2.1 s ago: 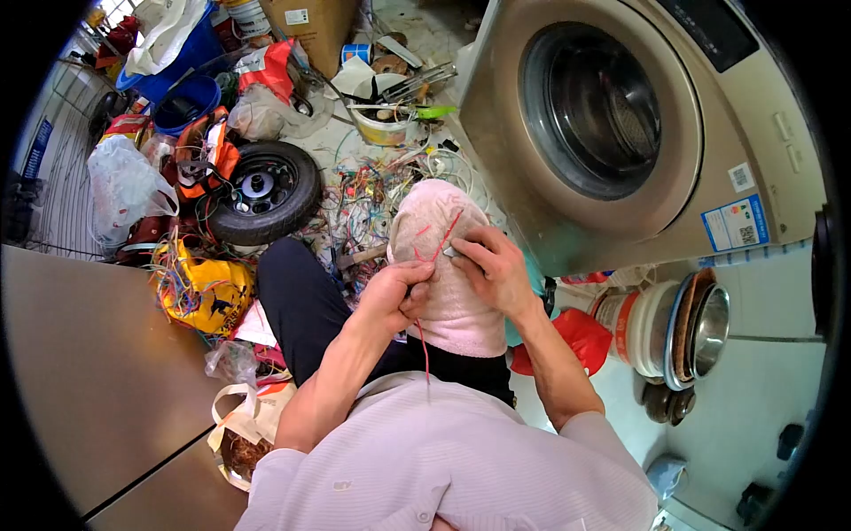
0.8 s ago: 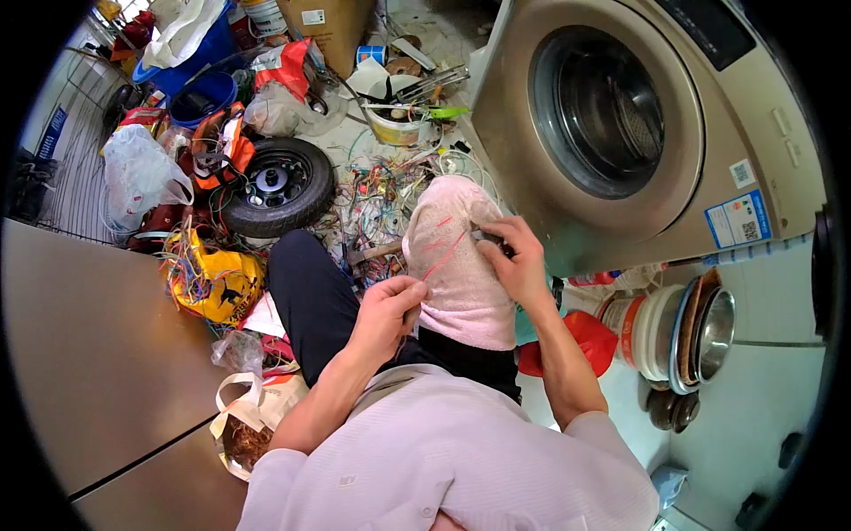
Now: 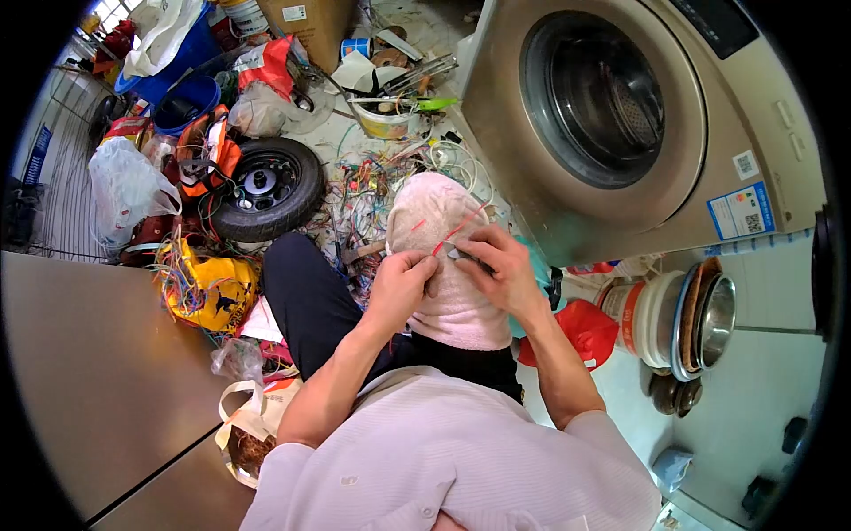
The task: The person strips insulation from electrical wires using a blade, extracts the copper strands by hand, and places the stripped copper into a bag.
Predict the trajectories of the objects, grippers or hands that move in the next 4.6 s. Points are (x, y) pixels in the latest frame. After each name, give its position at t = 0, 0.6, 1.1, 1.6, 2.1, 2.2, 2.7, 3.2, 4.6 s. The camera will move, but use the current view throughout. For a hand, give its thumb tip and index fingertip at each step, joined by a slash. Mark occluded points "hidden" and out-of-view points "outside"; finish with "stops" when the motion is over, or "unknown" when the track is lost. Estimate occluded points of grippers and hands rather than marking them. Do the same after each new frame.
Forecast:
red insulated copper wire: (437, 248) (438, 256) (437, 261) (434, 263) (437, 276) (424, 275) (400, 271) (388, 269) (303, 304)
metal utility knife: (464, 256) (463, 257) (480, 260) (489, 260) (497, 261) (542, 244) (440, 277) (459, 257) (534, 173)
left hand: (433, 259)/(439, 271) (428, 282)/(427, 278) (432, 275)/(437, 277) (423, 276)/(424, 262) (415, 293)/(427, 277) (404, 292)/(411, 280) (395, 282)/(394, 272) (375, 279)/(383, 279) (296, 318)/(307, 317)
right hand: (463, 264)/(462, 245) (464, 266)/(463, 247) (473, 270)/(469, 248) (465, 264)/(469, 244) (479, 236)/(482, 241) (535, 208)/(537, 218) (418, 281)/(419, 251) (441, 256)/(444, 247) (544, 121)/(537, 128)

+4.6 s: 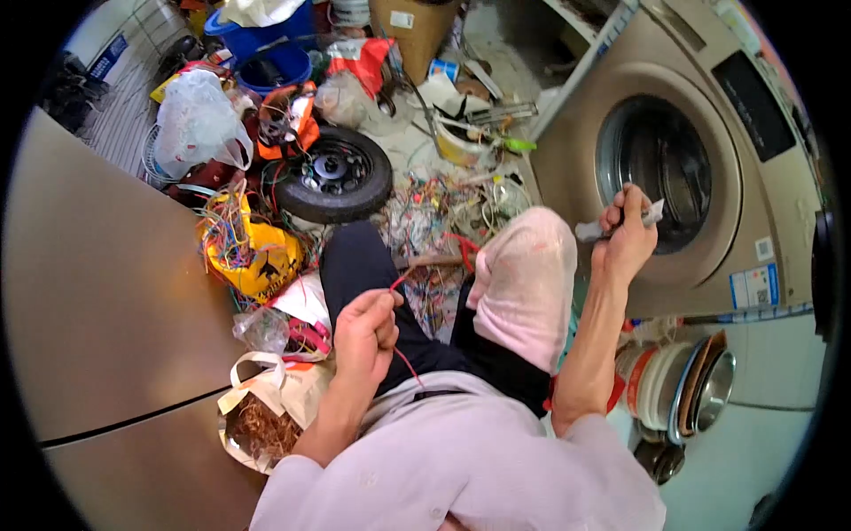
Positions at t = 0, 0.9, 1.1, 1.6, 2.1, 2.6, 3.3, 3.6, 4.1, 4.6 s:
red insulated copper wire: (398, 283) (435, 276) (443, 273) (441, 271) (364, 380) (395, 279) (397, 252) (410, 260) (418, 266) (425, 260)
metal utility knife: (618, 222) (496, 247) (476, 266) (485, 272) (595, 252) (440, 269) (449, 261) (449, 269) (505, 235) (468, 257)
left hand: (387, 293)/(397, 296) (431, 289)/(434, 281) (445, 286)/(449, 277) (434, 283)/(443, 283) (341, 327)/(348, 331) (368, 242)/(384, 242) (367, 247)/(379, 242) (379, 251)/(392, 247) (379, 252)/(394, 256) (384, 249)/(398, 252)
right hand: (634, 184)/(627, 188) (466, 242)/(461, 241) (450, 260)/(447, 259) (466, 267)/(461, 251) (586, 241)/(582, 226) (419, 272)/(418, 244) (419, 262)/(421, 261) (426, 259)/(423, 263) (493, 213)/(485, 224) (439, 260)/(433, 249)

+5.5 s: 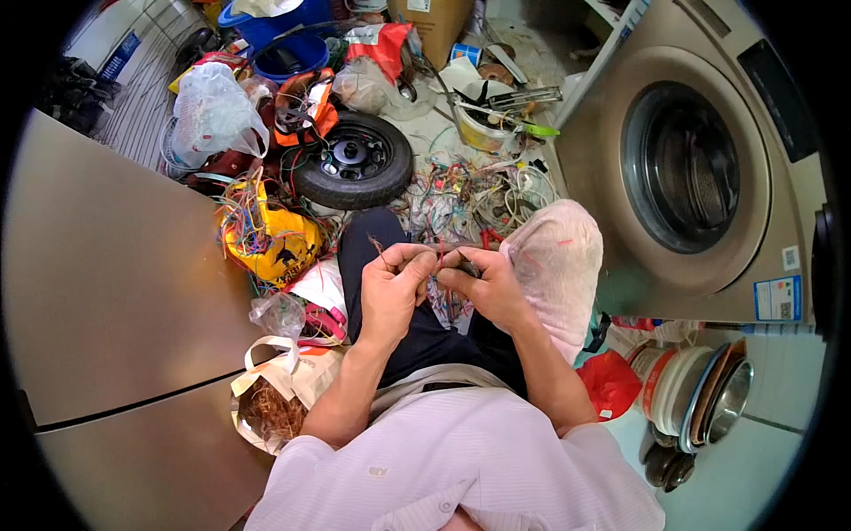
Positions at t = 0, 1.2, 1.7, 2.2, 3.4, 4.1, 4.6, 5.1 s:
red insulated copper wire: (437, 259) (409, 277) (440, 269) (449, 269) (418, 254) (428, 260) (464, 263) (467, 258)
metal utility knife: (468, 268) (484, 248) (470, 263) (466, 268) (466, 282) (487, 256) (512, 233) (520, 210)
left hand: (430, 257)/(432, 255) (390, 255)/(373, 235) (445, 275)/(440, 275) (444, 262)/(450, 274) (436, 251)/(446, 248) (455, 265)/(454, 276) (458, 269)/(456, 276) (448, 280)/(442, 288)
right hand: (441, 276)/(440, 274) (459, 244)/(458, 252) (448, 259)/(454, 261) (459, 267)/(470, 264) (450, 265)/(457, 265) (463, 251)/(467, 254) (489, 216)/(489, 230) (510, 189)/(509, 196)

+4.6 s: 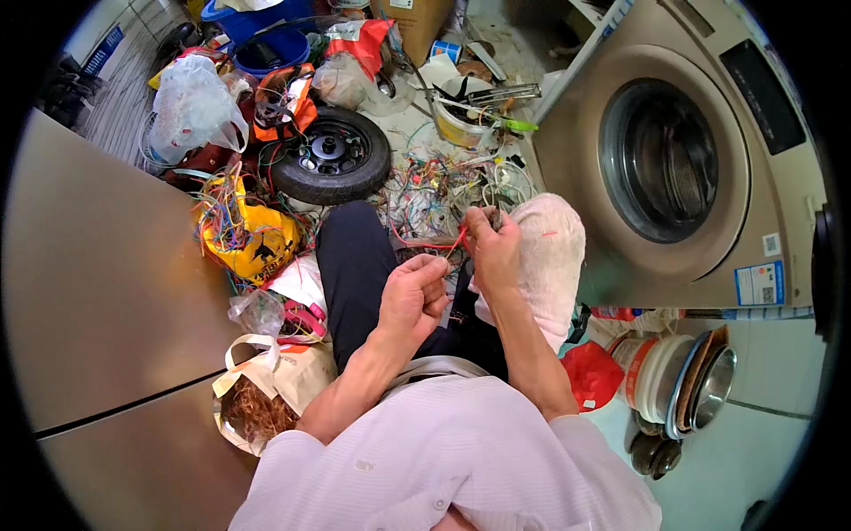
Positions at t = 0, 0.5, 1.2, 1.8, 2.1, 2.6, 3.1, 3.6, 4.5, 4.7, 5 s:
red insulated copper wire: (447, 252) (450, 248) (433, 246) (428, 278) (434, 261) (427, 244) (428, 253) (437, 251) (373, 262) (365, 250) (366, 252)
metal utility knife: (493, 223) (501, 201) (481, 233) (457, 243) (460, 238) (475, 195) (449, 198) (474, 190) (435, 246) (421, 266) (414, 285)
left hand: (441, 258)/(439, 266) (431, 269)/(426, 278) (414, 272)/(408, 285) (409, 262)/(414, 272) (408, 235)/(412, 252) (374, 253)/(374, 276) (386, 252)/(387, 273) (385, 267)/(380, 292) (301, 257)/(305, 274) (296, 248)/(302, 268) (298, 245)/(302, 265)
right hand: (470, 206)/(471, 220) (491, 180)/(490, 187) (480, 194)/(461, 211) (434, 237)/(437, 249) (438, 228)/(440, 235) (453, 183)/(458, 191) (442, 173)/(437, 189) (484, 150)/(484, 163) (347, 156)/(341, 147) (399, 233)/(382, 240) (396, 256)/(385, 259)

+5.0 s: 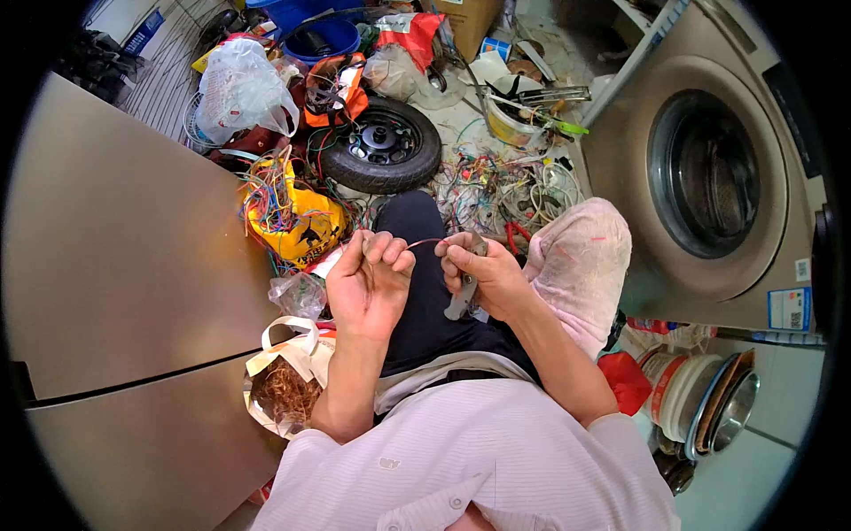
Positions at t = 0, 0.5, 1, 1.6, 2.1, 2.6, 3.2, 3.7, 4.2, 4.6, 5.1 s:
red insulated copper wire: (424, 242) (436, 257) (439, 249) (474, 274) (478, 269) (469, 256) (487, 258) (490, 253) (484, 258) (487, 262) (483, 240)
metal utility knife: (468, 279) (493, 263) (497, 254) (509, 266) (521, 260) (525, 251) (528, 250) (524, 270) (518, 267) (515, 273) (506, 235)
left hand: (356, 229)/(359, 250) (364, 219)/(365, 235) (396, 256)/(404, 229) (465, 285)/(467, 277) (474, 280)/(472, 280) (431, 247)/(424, 212) (478, 268)/(484, 268) (483, 260)/(488, 261) (477, 253)/(485, 260) (485, 257)/(490, 263) (482, 240)/(484, 246)
right hand: (453, 249)/(440, 251) (464, 271)/(465, 277) (472, 258)/(471, 262) (481, 269)/(482, 255) (500, 266)/(500, 256) (505, 254)/(506, 250) (505, 251)/(506, 248) (511, 259)/(508, 238) (494, 263)/(493, 255) (495, 259)/(494, 256) (486, 231)/(486, 233)

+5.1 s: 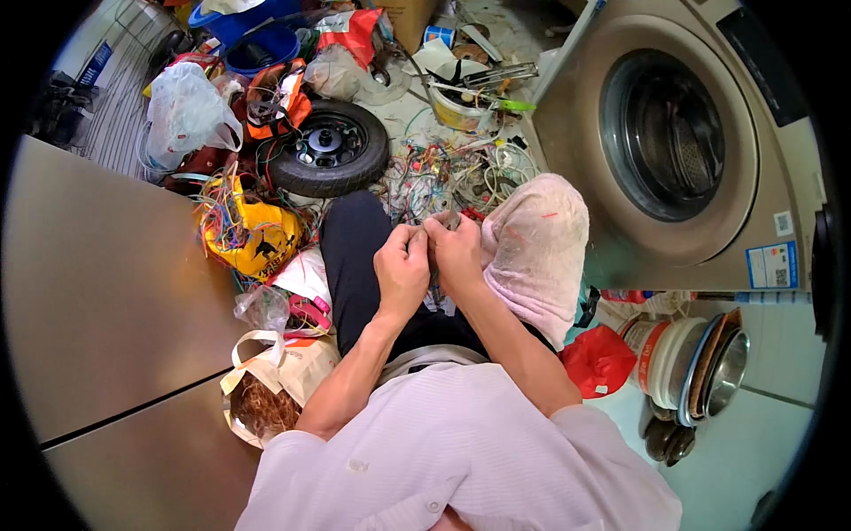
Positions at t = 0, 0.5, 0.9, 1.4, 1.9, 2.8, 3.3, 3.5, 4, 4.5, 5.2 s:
red insulated copper wire: (424, 232) (420, 248) (430, 248) (422, 238) (486, 243) (531, 206) (533, 202) (531, 201) (525, 205) (528, 205) (516, 228)
metal utility knife: (449, 223) (470, 227) (450, 241) (472, 236) (535, 233) (575, 234) (560, 223) (540, 222) (528, 222) (531, 224) (543, 229)
left hand: (420, 232)/(424, 238) (417, 246)/(419, 248) (426, 252)/(427, 254) (405, 236)/(412, 244) (466, 252)/(465, 255) (517, 213)/(519, 226) (518, 206)/(523, 222) (517, 209)/(520, 224) (508, 217)/(509, 229) (509, 221)/(509, 227) (507, 243)/(508, 249)
right hand: (428, 222)/(429, 224) (445, 218)/(442, 215) (433, 232)/(437, 233) (445, 238)/(446, 222) (515, 244)/(519, 232) (569, 218)/(566, 213) (551, 223)/(555, 207) (535, 231)/(538, 208) (528, 234)/(529, 210) (529, 235)/(531, 211) (538, 237)/(543, 215)

